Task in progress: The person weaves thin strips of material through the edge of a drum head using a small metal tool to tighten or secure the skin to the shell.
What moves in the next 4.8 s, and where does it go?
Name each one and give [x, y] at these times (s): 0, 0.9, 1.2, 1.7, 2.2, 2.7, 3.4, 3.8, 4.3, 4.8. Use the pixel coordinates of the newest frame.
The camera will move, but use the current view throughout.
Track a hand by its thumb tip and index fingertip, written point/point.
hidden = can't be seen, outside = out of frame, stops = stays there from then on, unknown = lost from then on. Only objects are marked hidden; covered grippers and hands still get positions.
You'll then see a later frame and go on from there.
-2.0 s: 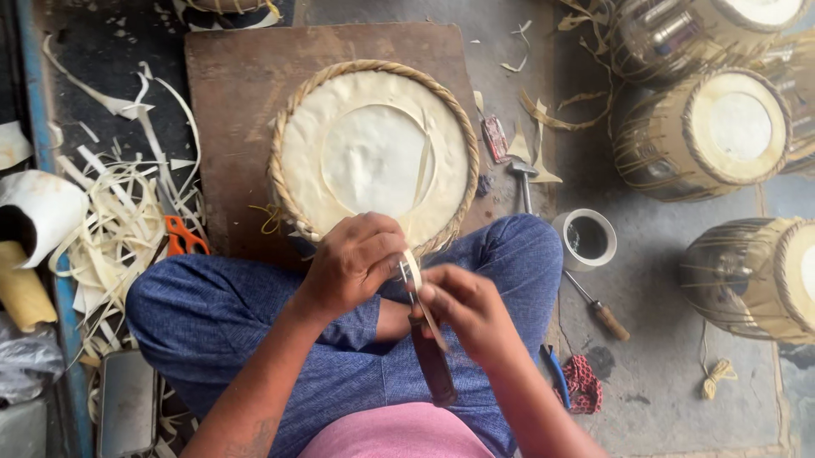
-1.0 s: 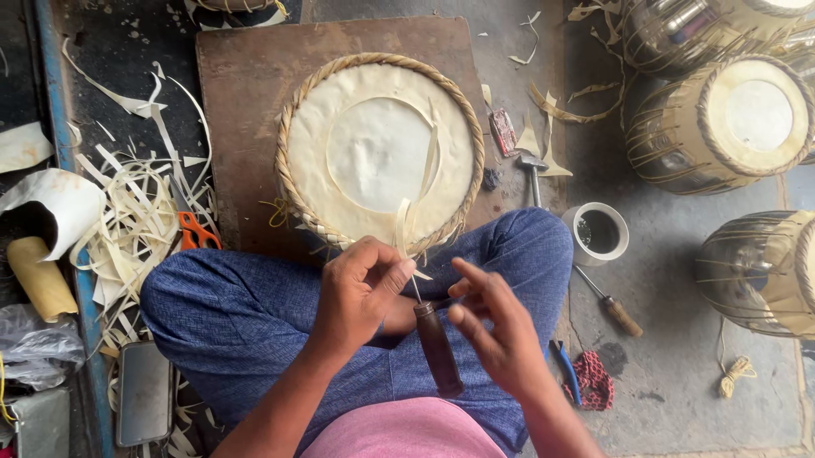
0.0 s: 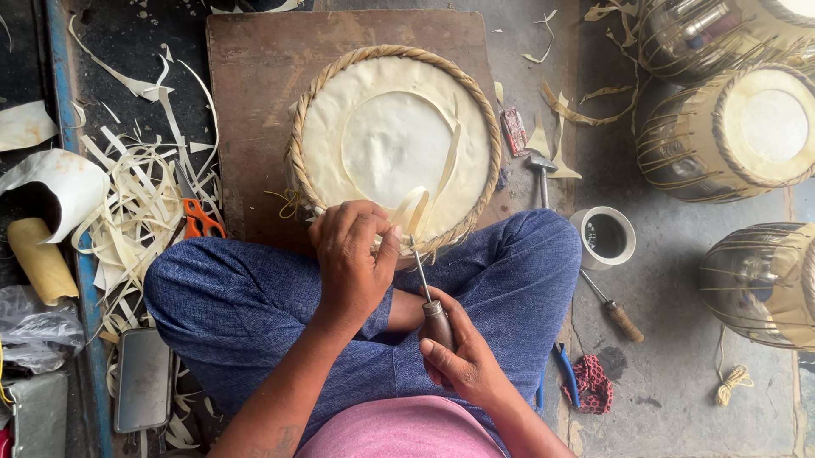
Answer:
tabla drum with braided rim and loose cream skin: [395, 153] [399, 155] [401, 165] [400, 166] [394, 169] [400, 170] [376, 157] [381, 161] [369, 150] [362, 145]
awl with dark wooden handle: [434, 318] [485, 372] [390, 328] [392, 324] [392, 324] [392, 324] [392, 324] [394, 312] [535, 220] [459, 170]
thin cream rawhide strip: [410, 209] [411, 212] [417, 224] [414, 248] [422, 296] [401, 248] [414, 269] [470, 285] stops
left hand: [398, 229]/[388, 231] [399, 240]/[390, 233] [396, 248]/[398, 241] [393, 260]/[405, 246] [411, 246]/[404, 230] [413, 229]/[403, 226] [408, 208]/[396, 208] [413, 227]/[399, 224] [413, 263]/[404, 244] [412, 253]/[409, 248]
right hand: [419, 344]/[424, 289] [486, 387]/[472, 367] [398, 325]/[381, 320] [417, 287]/[424, 301] [430, 305]/[430, 285] [416, 272]/[412, 304] [472, 275]/[457, 291] [424, 309]/[413, 293] [576, 229]/[556, 199] [536, 174]/[552, 125]

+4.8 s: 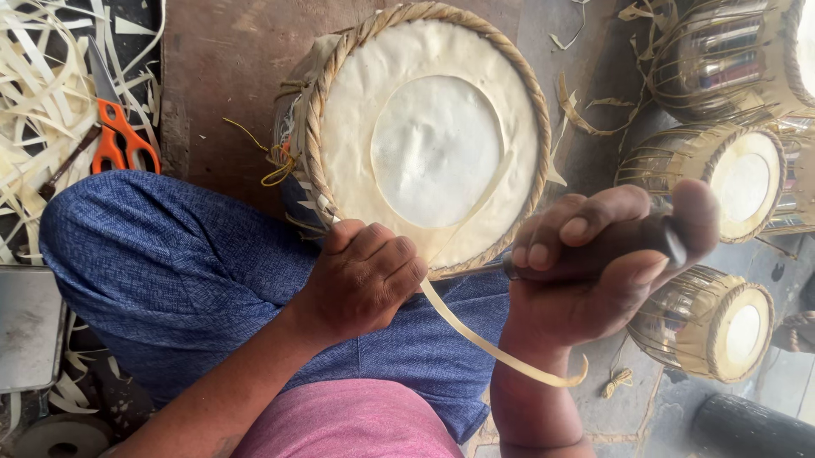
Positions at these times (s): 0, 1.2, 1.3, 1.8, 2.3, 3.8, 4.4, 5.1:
tabla drum with braided rim and loose cream skin: [418, 142] [409, 141] [406, 138] [396, 139] [397, 142] [415, 133] [428, 132] [436, 148]
awl with dark wooden handle: [592, 252] [525, 307] [525, 312] [523, 316] [526, 318] [481, 342] [424, 322] [399, 318]
thin cream rawhide strip: [492, 181] [492, 181] [492, 181] [492, 181] [492, 181] [492, 181] [492, 181] [523, 264]
left hand: [418, 275]/[419, 269] [423, 277]/[427, 275] [422, 276]/[426, 274] [420, 274]/[423, 270] [421, 274]/[424, 270] [418, 275]/[421, 264] [423, 277]/[421, 266] [455, 246]/[459, 237]
right hand: [664, 273]/[680, 207] [569, 363]/[523, 307] [571, 378]/[526, 317] [567, 385]/[527, 317] [551, 364]/[526, 309] [487, 381]/[490, 336] [436, 351]/[449, 308] [435, 343]/[423, 302]

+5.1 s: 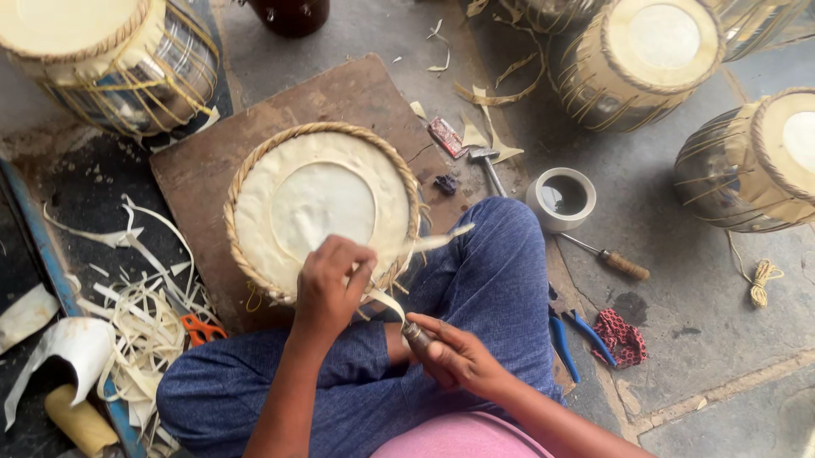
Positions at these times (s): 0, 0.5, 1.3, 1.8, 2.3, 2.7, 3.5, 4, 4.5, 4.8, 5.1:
awl with dark wooden handle: [413, 333] [430, 361] [430, 361] [407, 337] [409, 336] [407, 338] [498, 421] [446, 400] [400, 382] [375, 372] [375, 372]
thin cream rawhide strip: [423, 243] [387, 304] [360, 282] [346, 267] [344, 263] [345, 264] [346, 270] [352, 261] [357, 283] [361, 297] [382, 342]
left hand: [372, 263]/[368, 255] [364, 286]/[363, 276] [369, 302]/[354, 312] [336, 286]/[322, 295] [340, 282]/[328, 290] [342, 281]/[331, 287] [348, 296]/[335, 292] [354, 286]/[346, 278] [355, 304]/[350, 297] [353, 312]/[345, 310] [348, 310]/[339, 302]
right hand: [436, 335]/[418, 311] [406, 323]/[396, 328] [422, 328]/[386, 296] [398, 364]/[397, 324] [399, 359]/[395, 325] [397, 360]/[393, 326] [490, 432]/[461, 405] [379, 369]/[370, 363] [373, 303]/[373, 322] [378, 325]/[374, 342] [424, 352]/[432, 366]

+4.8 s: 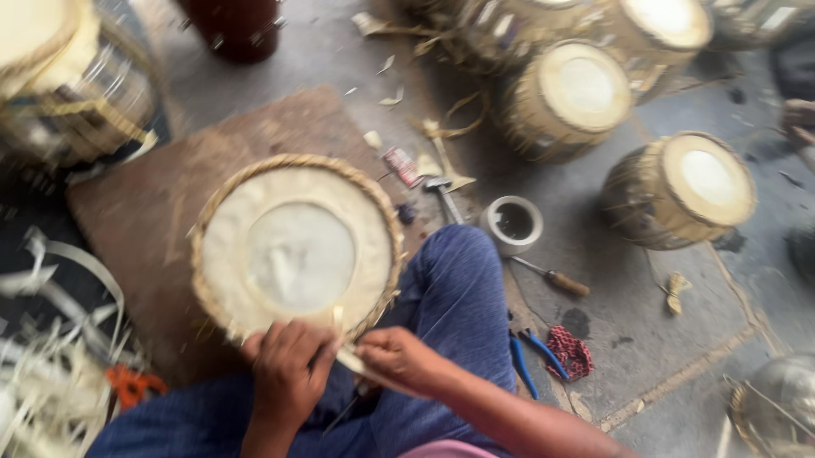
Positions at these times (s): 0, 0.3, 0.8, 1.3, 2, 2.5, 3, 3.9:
tabla drum with braided rim and loose cream skin: [298, 254] [307, 255] [316, 253] [306, 268] [293, 258] [300, 239] [292, 239] [282, 240]
awl with dark wooden handle: [357, 397] [357, 397] [357, 397] [357, 397] [364, 393] [395, 273] [376, 255] [359, 242]
thin cream rawhide strip: [340, 326] [377, 366] [356, 341] [366, 349] [237, 143] stops
left hand: [336, 341]/[328, 339] [331, 339]/[323, 331] [339, 350]/[329, 332] [345, 355]/[343, 336] [319, 257]/[300, 264] [303, 194]/[290, 194] [301, 197]/[286, 203] [336, 217]/[282, 210]
right hand: [359, 352]/[356, 371] [413, 375]/[420, 389] [375, 320]/[365, 341] [401, 305]/[395, 331] [383, 381]/[375, 369] [405, 300]/[396, 261] [392, 274]/[380, 238] [387, 259]/[372, 228]

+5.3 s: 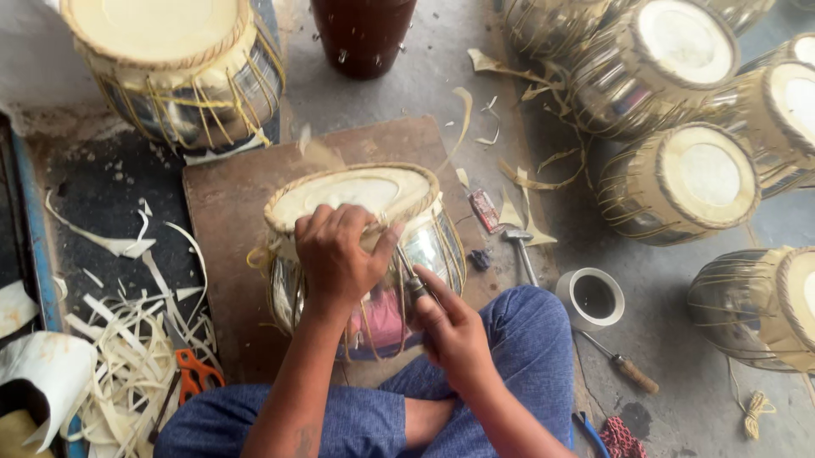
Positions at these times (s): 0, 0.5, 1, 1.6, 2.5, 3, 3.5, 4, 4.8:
tabla drum with braided rim and loose cream skin: [364, 257] [375, 269] [381, 290] [386, 297] [370, 295] [364, 299] [361, 296] [357, 297] [348, 266]
awl with dark wooden handle: [416, 288] [418, 294] [432, 377] stops
thin cream rawhide strip: [460, 137] [460, 137] [486, 341] [481, 381] [405, 353] [383, 340] [377, 336] [379, 323] [395, 337]
left hand: [401, 222]/[371, 226] [392, 241]/[378, 248] [404, 306]/[401, 299] [409, 318]/[397, 313] [412, 337]/[404, 319] [397, 330]/[388, 325] [395, 325]/[388, 320] [410, 329]/[395, 324] [374, 216]/[366, 207]
right hand: [429, 302]/[421, 267] [415, 332]/[422, 280] [451, 306]/[425, 321] [470, 369]/[461, 361] [424, 347]/[393, 319] [452, 322]/[439, 284] [438, 324]/[425, 303] [421, 318]/[428, 314] [428, 388]/[431, 365]

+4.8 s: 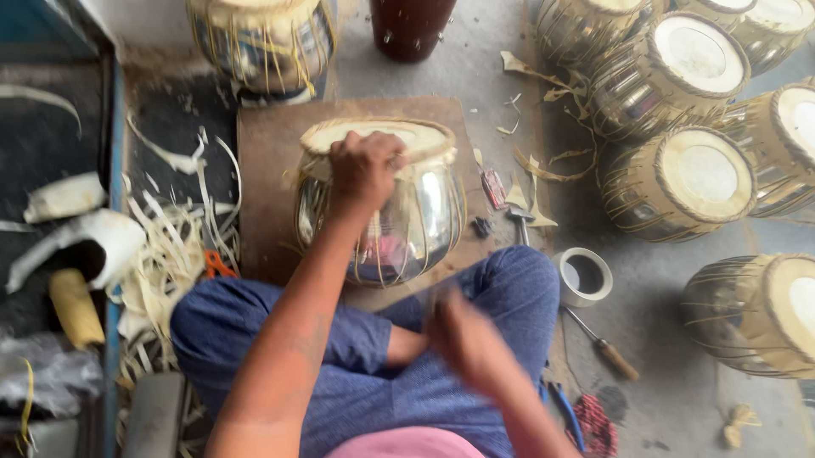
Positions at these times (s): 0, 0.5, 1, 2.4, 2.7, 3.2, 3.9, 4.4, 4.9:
tabla drum with braided rim and loose cream skin: [379, 201] [389, 216] [391, 214] [396, 216] [391, 214] [392, 187] [391, 169] [389, 170] [392, 179]
awl with dark wooden handle: [436, 312] [413, 353] [413, 353] [413, 353] [405, 359] [480, 277] [460, 213] [452, 213] [442, 227]
thin cream rawhide strip: [417, 239] [425, 249] [433, 236] [434, 273] [433, 215] stops
left hand: [410, 161]/[405, 151] [409, 251]/[425, 235] [414, 250]/[428, 234] [407, 246]/[409, 227] [418, 235]/[410, 219] [416, 158]/[402, 149] [449, 175]/[402, 151] [446, 165]/[401, 151] [436, 170]/[412, 164]
right hand: [431, 317]/[437, 297] [420, 301]/[420, 302] [421, 272]/[438, 268] [419, 327]/[422, 326] [421, 360]/[412, 343] [485, 295]/[474, 266] [468, 232]/[466, 208] [466, 222]/[459, 204] [435, 250]/[444, 211]

